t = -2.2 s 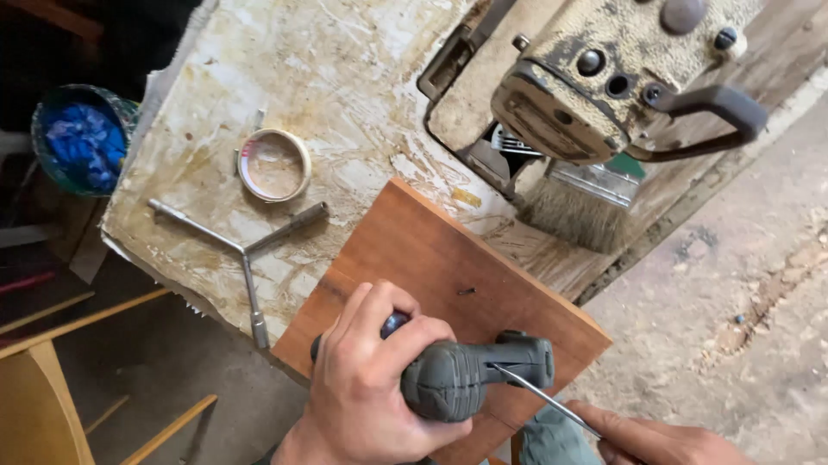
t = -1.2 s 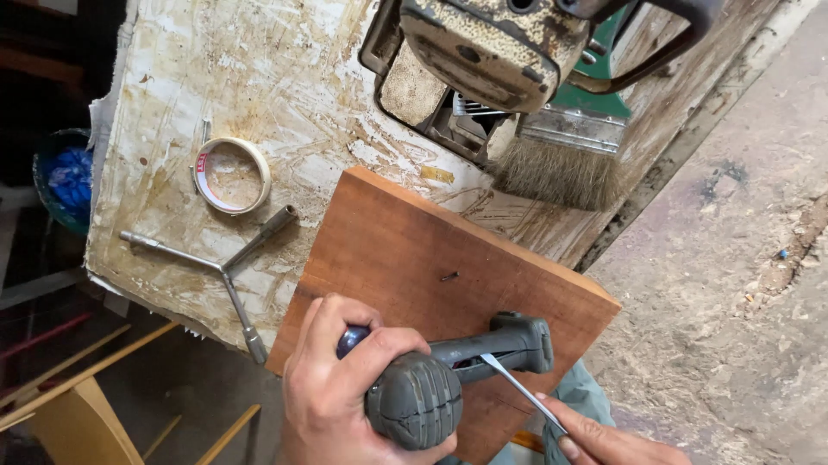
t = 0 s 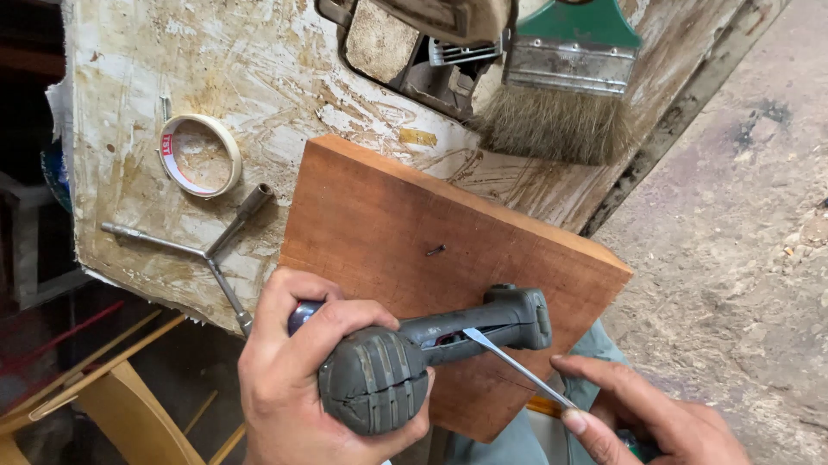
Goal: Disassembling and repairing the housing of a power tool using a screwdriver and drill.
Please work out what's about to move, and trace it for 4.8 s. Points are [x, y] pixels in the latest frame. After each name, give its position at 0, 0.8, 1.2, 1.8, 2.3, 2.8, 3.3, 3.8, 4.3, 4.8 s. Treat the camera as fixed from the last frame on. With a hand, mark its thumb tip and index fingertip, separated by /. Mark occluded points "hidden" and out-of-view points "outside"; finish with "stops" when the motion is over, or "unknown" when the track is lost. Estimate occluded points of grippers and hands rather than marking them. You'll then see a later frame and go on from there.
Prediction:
gray cordless drill: [408, 351] [409, 350] [408, 354] [410, 356] [410, 359] [409, 370] [403, 379] [401, 372] [403, 383] [399, 368]
green-handled flathead screwdriver: [564, 402] [569, 403] [574, 403] [580, 398] [578, 379] [547, 403] [517, 389] [563, 370] [554, 382] [527, 342]
small red-handled screwdriver with blue cap: [305, 316] [308, 319] [307, 325] [312, 327] [314, 336] [311, 344] [303, 354] [303, 347] [309, 360] [301, 341]
left hand: [418, 378]/[383, 317] [419, 378]/[382, 318] [421, 380]/[383, 322] [421, 380]/[381, 323] [414, 395]/[385, 336] [417, 400]/[383, 350] [410, 415]/[375, 370] [406, 413]/[369, 361] [410, 404]/[368, 358] [418, 403]/[373, 358]
right hand: [566, 415]/[571, 367] [571, 416]/[574, 369] [575, 415]/[578, 363] [635, 444]/[595, 397] [641, 430]/[584, 372] [554, 412]/[544, 380] [524, 414]/[516, 380] [594, 423]/[566, 371] [579, 404]/[563, 359] [551, 383]/[547, 353]

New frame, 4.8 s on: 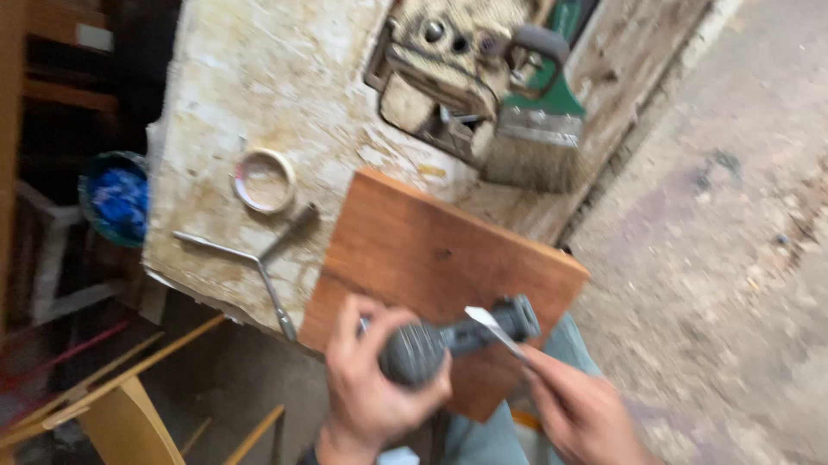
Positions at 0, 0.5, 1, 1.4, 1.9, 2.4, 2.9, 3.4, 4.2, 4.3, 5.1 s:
gray cordless drill: [433, 345] [448, 361] [449, 367] [450, 371] [444, 374] [445, 375] [449, 381] [435, 363] [432, 365] [430, 364] [433, 372]
green-handled flathead screwdriver: [521, 354] [563, 373] [566, 347] [569, 325] [587, 316] [494, 353] [498, 364] [574, 382] [552, 341] [548, 335] [515, 332]
small red-handled screwdriver with blue cap: [365, 325] [381, 357] [383, 362] [383, 368] [378, 375] [380, 371] [387, 376] [379, 379] [380, 386] [381, 383] [393, 390]
left hand: [446, 371]/[416, 337] [452, 393]/[426, 353] [452, 400]/[427, 357] [457, 406]/[429, 358] [449, 405]/[425, 362] [454, 403]/[424, 360] [465, 407]/[426, 367] [435, 389]/[419, 356] [440, 395]/[420, 358] [440, 396]/[420, 359] [452, 408]/[431, 371]
right hand: [542, 387]/[538, 362] [618, 423]/[585, 377] [645, 407]/[586, 330] [614, 335]/[580, 313] [624, 327]/[596, 305] [483, 390]/[470, 327] [488, 381]/[480, 339] [632, 436]/[591, 379] [642, 383]/[569, 324] [625, 364]/[562, 313] [514, 359]/[515, 315]

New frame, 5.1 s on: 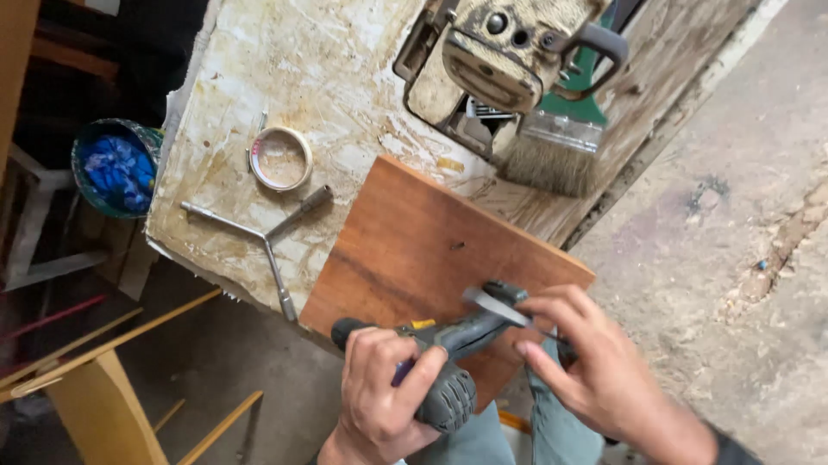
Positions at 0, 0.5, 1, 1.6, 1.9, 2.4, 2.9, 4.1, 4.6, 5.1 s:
gray cordless drill: [442, 355] [422, 338] [407, 352] [407, 352] [407, 352] [407, 352] [407, 352] [407, 352] [390, 318] [425, 289]
green-handled flathead screwdriver: [525, 322] [523, 291] [587, 315] [463, 233] [480, 234] [499, 314] [502, 281] [449, 243] [411, 202] [411, 202]
small red-handled screwdriver with blue cap: [402, 371] [392, 377] [347, 403] [331, 354] [355, 315] [334, 321] [341, 317] [387, 322] [481, 349] [497, 347]
left hand: [458, 393]/[443, 354] [418, 406]/[446, 391] [367, 402]/[347, 367] [339, 362]/[324, 342] [367, 323]/[343, 311] [332, 347]/[318, 322] [323, 354]/[312, 330] [380, 338]/[367, 328] [430, 370]/[424, 323] [471, 334]/[463, 325]
right hand: [522, 348]/[527, 305] [505, 333]/[531, 303] [567, 355]/[582, 327] [473, 263]/[465, 236] [488, 267]/[477, 234] [501, 339]/[518, 331] [504, 316]/[523, 312] [468, 268]/[453, 241] [472, 381]/[465, 339] [490, 363]/[489, 339]

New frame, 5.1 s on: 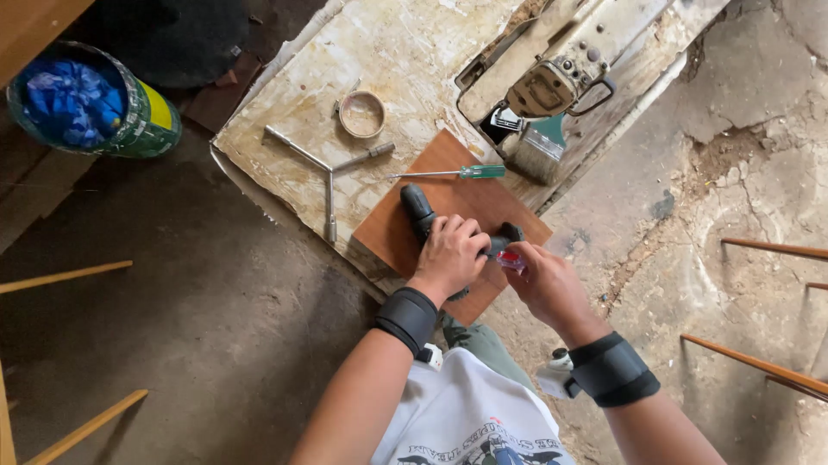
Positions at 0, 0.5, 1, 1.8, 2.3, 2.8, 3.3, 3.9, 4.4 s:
small red-handled screwdriver with blue cap: [508, 260] [500, 261] [508, 261] [502, 257] [496, 260] [492, 256] [495, 258] [510, 262] [506, 248]
right hand: [506, 267]/[509, 252] [502, 268]/[499, 256] [508, 269]/[509, 258] [489, 252]/[516, 264] [501, 270]/[505, 255] [489, 262]/[504, 250] [481, 261]/[505, 252] [490, 256]/[517, 274] [491, 246]/[512, 253]

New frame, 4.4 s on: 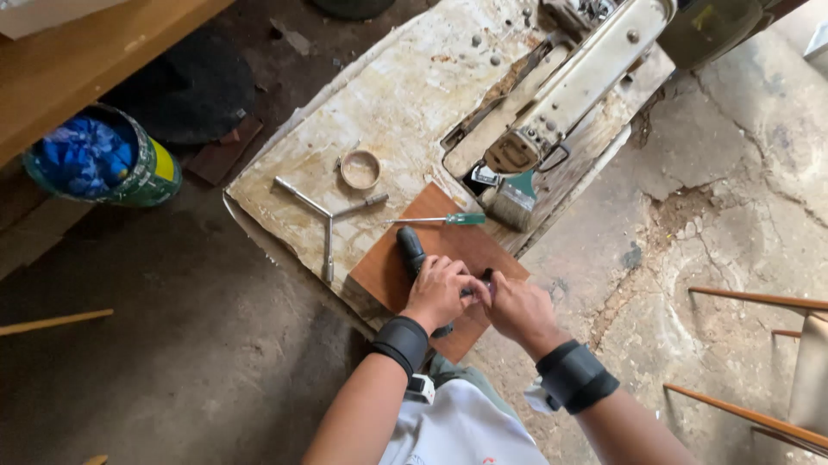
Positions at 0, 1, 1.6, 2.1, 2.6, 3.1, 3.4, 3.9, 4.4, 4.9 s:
left hand: [477, 298]/[479, 294] [476, 293]/[476, 290] [480, 296]/[480, 293] [476, 296]/[476, 289] [469, 303]/[471, 281] [469, 300]/[468, 281] [476, 299]/[467, 281] [476, 290]/[473, 289] [464, 287]/[475, 281] [463, 286]/[473, 281]
right hand: [475, 286]/[494, 293] [480, 290]/[502, 301] [488, 287]/[498, 292] [481, 288]/[497, 291] [488, 289]/[504, 292] [481, 296]/[505, 305] [480, 292]/[507, 306] [484, 289]/[509, 288] [483, 287]/[499, 284] [482, 298]/[495, 284]

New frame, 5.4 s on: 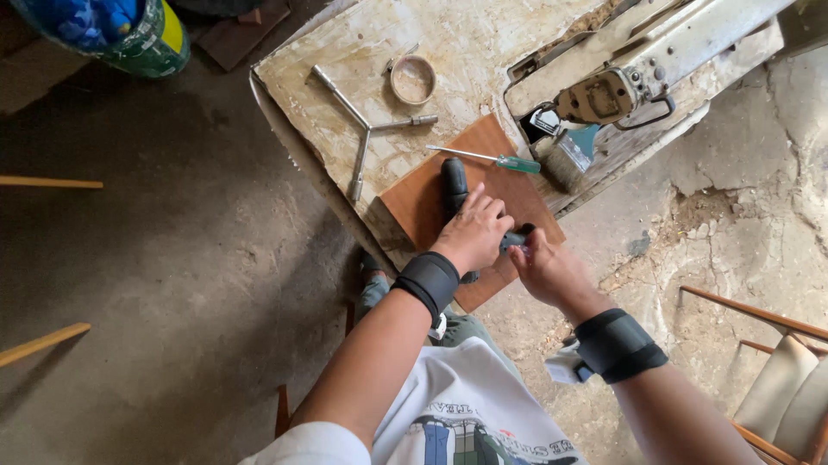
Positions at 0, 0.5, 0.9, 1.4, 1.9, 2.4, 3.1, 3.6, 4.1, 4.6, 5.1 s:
right hand: [515, 250]/[531, 237] [517, 252]/[532, 245] [515, 250]/[530, 243] [518, 259]/[520, 248] [514, 243]/[525, 238] [518, 259]/[518, 245] [527, 257]/[532, 242] [524, 255]/[524, 243] [525, 260]/[519, 243] [522, 259]/[519, 244] [531, 253]/[512, 241]

